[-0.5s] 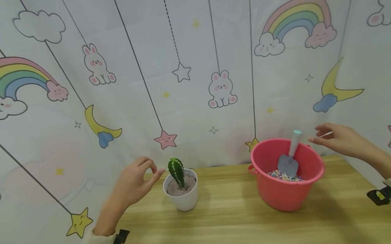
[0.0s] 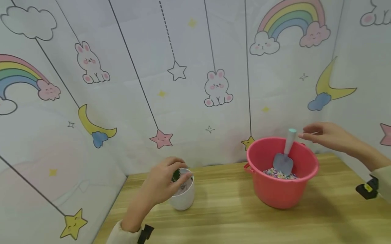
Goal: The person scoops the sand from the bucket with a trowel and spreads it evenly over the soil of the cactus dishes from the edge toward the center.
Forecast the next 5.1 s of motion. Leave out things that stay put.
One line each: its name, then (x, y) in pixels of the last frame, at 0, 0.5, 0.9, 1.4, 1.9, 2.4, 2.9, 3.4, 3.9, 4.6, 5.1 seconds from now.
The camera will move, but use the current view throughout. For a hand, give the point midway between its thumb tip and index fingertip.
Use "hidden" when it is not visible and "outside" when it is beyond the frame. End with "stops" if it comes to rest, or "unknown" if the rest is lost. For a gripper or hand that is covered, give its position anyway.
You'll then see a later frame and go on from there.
light blue plastic trowel: (285, 157) (285, 157) (285, 156) (285, 157) (285, 157) (284, 157) (284, 156) (280, 155) (271, 153) (270, 152) (265, 157)
left hand: (187, 171) (214, 168) (231, 169) (252, 164) (261, 160) stops
right hand: (296, 133) (289, 135) (288, 135) (285, 135) (281, 135) (280, 137) (280, 137) (273, 136) (264, 133) (260, 132) (255, 139)

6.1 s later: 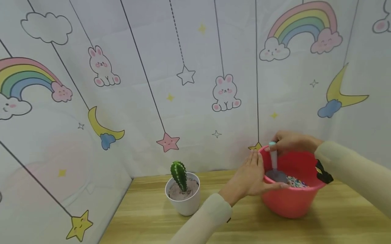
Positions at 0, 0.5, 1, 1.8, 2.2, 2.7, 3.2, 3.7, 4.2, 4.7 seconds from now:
light blue plastic trowel: (275, 169) (275, 169) (276, 170) (278, 172) (284, 173) (288, 172) (292, 170) (294, 165) (293, 154) (291, 153)

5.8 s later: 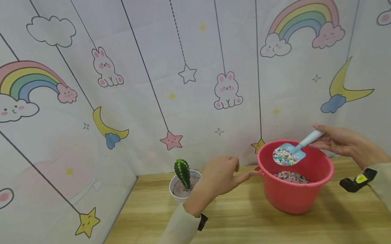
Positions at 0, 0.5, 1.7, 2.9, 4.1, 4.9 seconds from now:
light blue plastic trowel: (296, 149) (293, 149) (265, 147) (235, 151) (212, 162) (208, 168)
left hand: (240, 173) (211, 173) (177, 175) (178, 179) (179, 182) unknown
right hand: (305, 129) (302, 129) (273, 127) (243, 131) (221, 141) (218, 146)

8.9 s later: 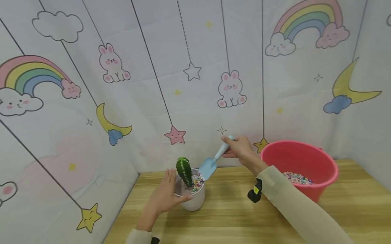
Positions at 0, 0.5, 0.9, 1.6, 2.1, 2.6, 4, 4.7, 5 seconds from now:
light blue plastic trowel: (212, 163) (208, 164) (205, 164) (211, 157) (231, 143) (257, 138) (290, 139) (285, 145) (284, 148)
left hand: (181, 180) (182, 181) (182, 184) (182, 184) (182, 184) (174, 171) (251, 163) (270, 162) (270, 160)
right hand: (220, 141) (215, 142) (209, 142) (218, 134) (244, 120) (269, 114) (294, 114) (279, 124) (276, 128)

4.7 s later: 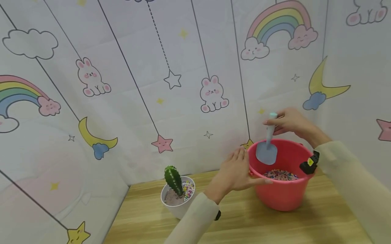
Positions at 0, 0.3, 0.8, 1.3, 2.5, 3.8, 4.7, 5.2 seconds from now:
light blue plastic trowel: (268, 144) (267, 148) (264, 156) (266, 164) (268, 168) (274, 163) (277, 152) (278, 146)
right hand: (261, 124) (258, 128) (255, 139) (256, 149) (255, 153) (270, 139) (280, 132) (282, 127)

